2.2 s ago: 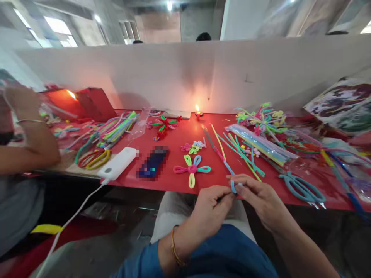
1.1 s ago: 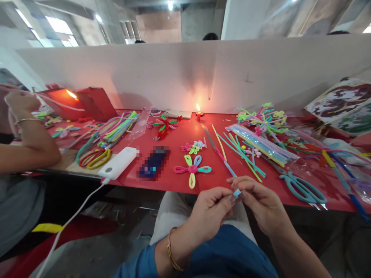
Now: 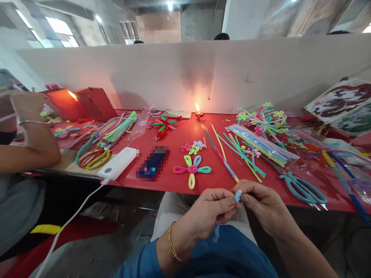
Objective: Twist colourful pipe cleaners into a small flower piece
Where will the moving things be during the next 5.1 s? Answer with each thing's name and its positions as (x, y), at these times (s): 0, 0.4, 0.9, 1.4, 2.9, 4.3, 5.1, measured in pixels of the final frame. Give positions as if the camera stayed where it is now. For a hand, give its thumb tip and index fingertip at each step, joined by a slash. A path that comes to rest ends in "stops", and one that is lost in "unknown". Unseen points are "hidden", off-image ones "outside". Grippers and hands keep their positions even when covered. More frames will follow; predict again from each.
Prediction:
light blue pipe cleaner: (237, 198) (222, 237) (243, 196) (236, 245) (248, 199) (250, 185) (231, 210)
left hand: (237, 199)/(238, 208) (236, 206)/(236, 211) (241, 198)/(243, 209) (247, 213)/(246, 223) (245, 202)/(242, 218) (234, 199)/(235, 203) (207, 203)/(201, 211)
right hand: (237, 195)/(237, 200) (244, 202)/(241, 210) (243, 198)/(238, 197) (254, 206)/(245, 212) (251, 200)/(244, 201) (274, 175)/(267, 178) (265, 212)/(255, 212)

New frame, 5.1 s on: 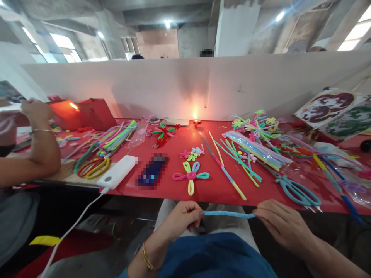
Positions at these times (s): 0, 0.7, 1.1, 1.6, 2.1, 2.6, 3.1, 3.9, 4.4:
light blue pipe cleaner: (228, 214) (212, 170) stops
teal green pipe cleaner: (238, 161) (238, 161) (238, 161) (238, 161) (240, 159) (228, 162) (240, 209) (218, 190) (236, 197)
left hand: (206, 209)/(201, 218) (190, 198)/(191, 206) (193, 203)/(193, 211) (198, 197)/(198, 190) (196, 194)/(197, 186) (208, 195)/(211, 179) (221, 209)/(224, 213) (211, 193)/(213, 198) (225, 202)/(226, 205)
right hand: (262, 216)/(252, 217) (236, 176)/(233, 176) (233, 177)/(232, 180) (233, 180)/(235, 183) (257, 173)/(255, 175) (264, 194)/(260, 195) (280, 218)/(278, 221) (265, 181)/(256, 172) (233, 199)/(232, 203)

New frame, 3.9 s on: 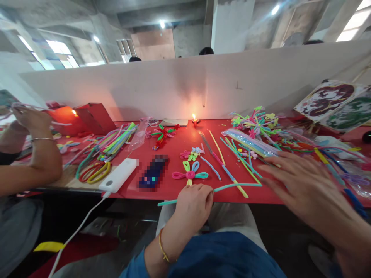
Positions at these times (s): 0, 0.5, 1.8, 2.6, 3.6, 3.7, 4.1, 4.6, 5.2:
teal green pipe cleaner: (216, 190) (229, 196) (232, 196) (231, 197) (204, 175) (206, 176) (235, 195) (238, 201) (269, 189)
left hand: (212, 192)/(213, 196) (226, 199)/(227, 203) (236, 197)/(243, 203) (237, 197)/(236, 206) (209, 174)/(209, 177) (212, 178)/(212, 182) (237, 199)/(239, 208) (239, 203)/(241, 214) (234, 223)/(235, 234)
right hand: (264, 177)/(255, 169) (234, 196)/(233, 201) (234, 180)/(238, 184) (240, 178)/(242, 179) (213, 202)/(216, 215) (218, 198)/(220, 211) (239, 179)/(227, 184) (241, 179)/(239, 184) (277, 166)/(272, 168)

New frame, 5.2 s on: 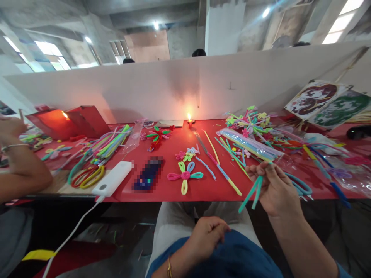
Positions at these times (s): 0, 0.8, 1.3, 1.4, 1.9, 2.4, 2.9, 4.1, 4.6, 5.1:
teal green pipe cleaner: (256, 188) (219, 211) (221, 227) (220, 228) (225, 223) (227, 208) (223, 198) (223, 206) (256, 214) (231, 199)
left hand: (228, 222)/(230, 234) (228, 198)/(226, 204) (231, 209)/(230, 214) (233, 211)/(231, 215) (239, 212)/(230, 213) (227, 201)/(229, 205) (224, 198)/(222, 196) (220, 208)/(222, 213) (224, 199)/(221, 204) (221, 200)/(224, 205)
right hand: (265, 165)/(261, 167) (227, 196)/(224, 193) (235, 204)/(232, 206) (236, 206)/(235, 210) (235, 205)/(234, 210) (230, 199)/(227, 200) (229, 200)/(226, 203) (234, 210)/(229, 213) (231, 204)/(224, 202) (225, 195)/(227, 203)

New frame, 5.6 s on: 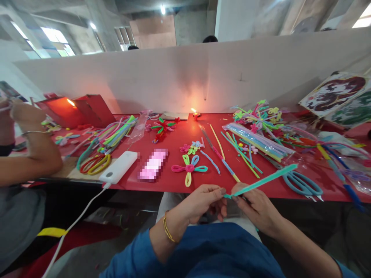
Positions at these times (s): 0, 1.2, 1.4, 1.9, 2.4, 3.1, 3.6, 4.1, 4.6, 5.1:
teal green pipe cleaner: (257, 185) (256, 181) (239, 197) (234, 197) (252, 221) (242, 200) (265, 195) (248, 200) (250, 197) (240, 197)
left hand: (225, 187)/(225, 204) (232, 197)/(228, 211) (229, 205)/(225, 212) (229, 197)/(227, 207) (233, 198)/(230, 209) (229, 197)/(232, 203) (230, 198)/(232, 205) (232, 201)/(234, 206) (232, 204)/(235, 209) (230, 200)/(231, 210)
right hand: (234, 196)/(231, 202) (236, 196)/(237, 205) (234, 196)/(240, 206) (237, 193)/(236, 203) (237, 205)/(232, 200) (237, 196)/(239, 210) (240, 196)/(241, 204) (243, 204)/(239, 202) (243, 196)/(249, 209) (236, 199)/(236, 206)

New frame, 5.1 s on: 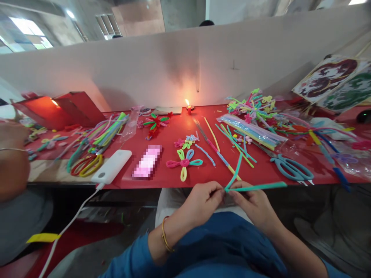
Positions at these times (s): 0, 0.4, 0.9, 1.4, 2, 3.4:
teal green pipe cleaner: (233, 188) (254, 193) (239, 195) (254, 198) (243, 204) (234, 192)
left hand: (224, 191)/(225, 201) (227, 199)/(229, 209) (225, 195)/(226, 205) (227, 196)/(228, 206) (228, 198)/(230, 198) (158, 160)/(147, 149)
right hand: (229, 190)/(230, 197) (235, 195)/(232, 200) (235, 194)/(237, 206) (237, 195)/(233, 196) (231, 193)/(238, 207) (230, 198)/(225, 200)

